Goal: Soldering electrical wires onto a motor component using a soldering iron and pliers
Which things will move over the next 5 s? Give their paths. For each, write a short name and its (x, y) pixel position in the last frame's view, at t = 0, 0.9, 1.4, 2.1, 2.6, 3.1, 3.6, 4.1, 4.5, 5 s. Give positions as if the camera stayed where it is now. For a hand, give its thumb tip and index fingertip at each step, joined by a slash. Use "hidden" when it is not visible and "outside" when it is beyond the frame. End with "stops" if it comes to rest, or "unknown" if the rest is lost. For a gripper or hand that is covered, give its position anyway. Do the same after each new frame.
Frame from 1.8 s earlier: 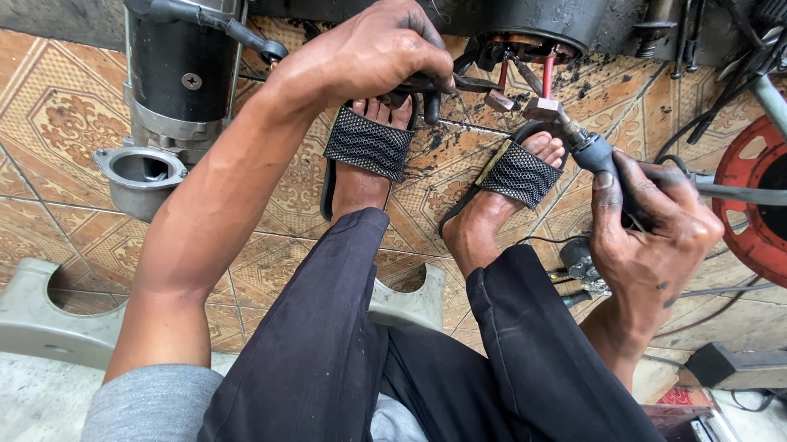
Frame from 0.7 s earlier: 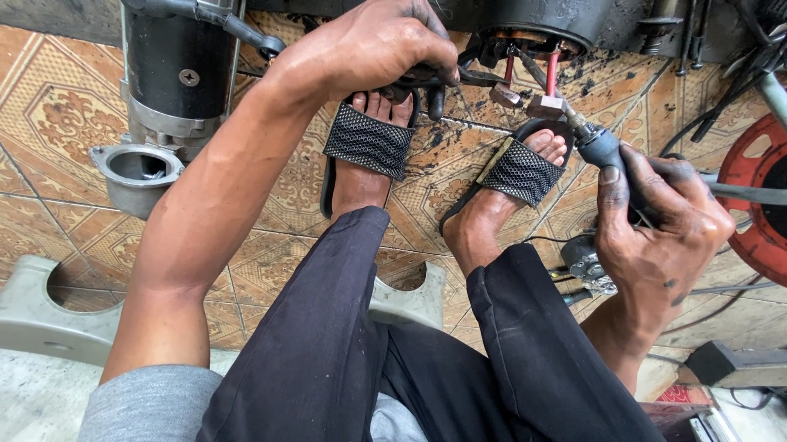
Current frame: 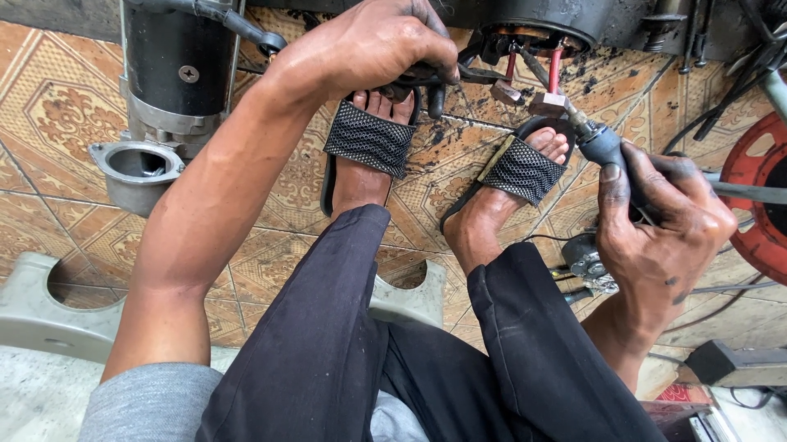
black-handled needle-nose pliers: (450, 74) (427, 150) (473, 127) stops
left hand: (459, 70)/(439, 72) (433, 161)/(432, 159) unknown

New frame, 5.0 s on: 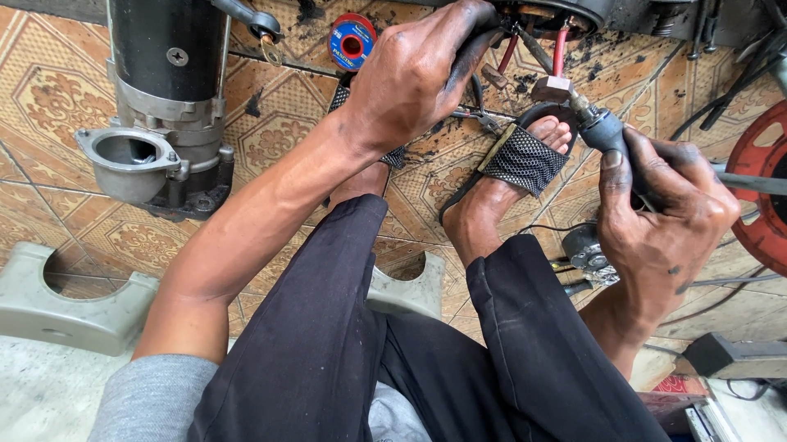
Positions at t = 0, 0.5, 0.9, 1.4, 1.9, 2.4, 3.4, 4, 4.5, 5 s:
black-handled needle-nose pliers: (477, 110) (477, 110) (477, 110) (477, 110) (477, 110) (477, 110) (466, 119) (422, 127) (448, 73) (464, 61)
thin piece of solder wire: (508, 26) (508, 26) (509, 26) hidden hidden hidden (420, 6) (420, 6) (420, 6) hidden
left hand: (487, 49)/(489, 19) (488, 50)/(493, 16) (487, 56)/(492, 17) (496, 65)/(502, 22) (487, 67)/(496, 22) (340, 28)/(330, 15) (462, 125)/(471, 101) (424, 150)/(419, 154) (453, 90)/(402, 93) (435, 84)/(424, 71)

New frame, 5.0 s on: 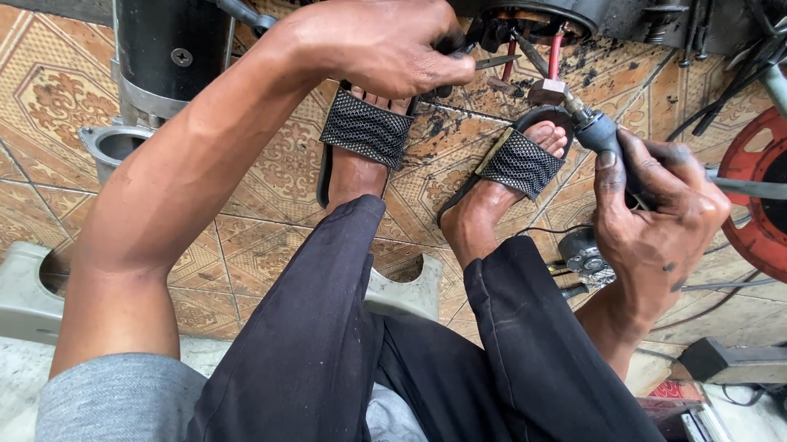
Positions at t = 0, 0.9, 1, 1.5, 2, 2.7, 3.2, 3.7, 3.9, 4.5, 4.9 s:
soldering iron with blue-grey handle: (595, 130) (604, 137) (606, 138) (603, 140) (672, 171) (618, 65) stops
left hand: (434, 88)/(423, 75) (476, 55)/(438, 50) (473, 57)/(433, 50) (460, 59)/(439, 62) (462, 69)/(436, 68) (478, 52)/(433, 50) stops
right hand: (609, 145)/(619, 129) (617, 152)/(628, 137) (619, 154)/(630, 138) (616, 153)/(628, 137) (690, 204)/(693, 176) (605, 110)/(643, 80) (511, 137)/(523, 113) stops

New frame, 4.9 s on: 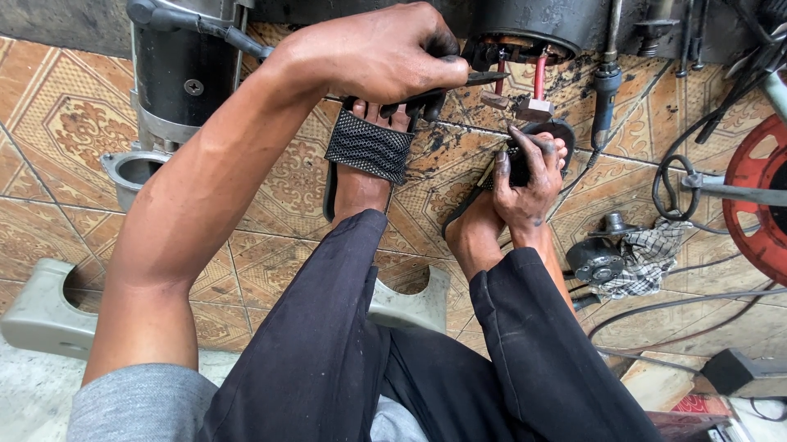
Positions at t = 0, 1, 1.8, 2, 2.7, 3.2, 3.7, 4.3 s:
left hand: (458, 72)/(414, 74) (457, 71)/(416, 72) (460, 72)/(417, 74) (466, 70)/(417, 70) (462, 73)/(415, 72) (462, 71)/(416, 65) (462, 66)/(425, 101) (465, 66)/(426, 100)

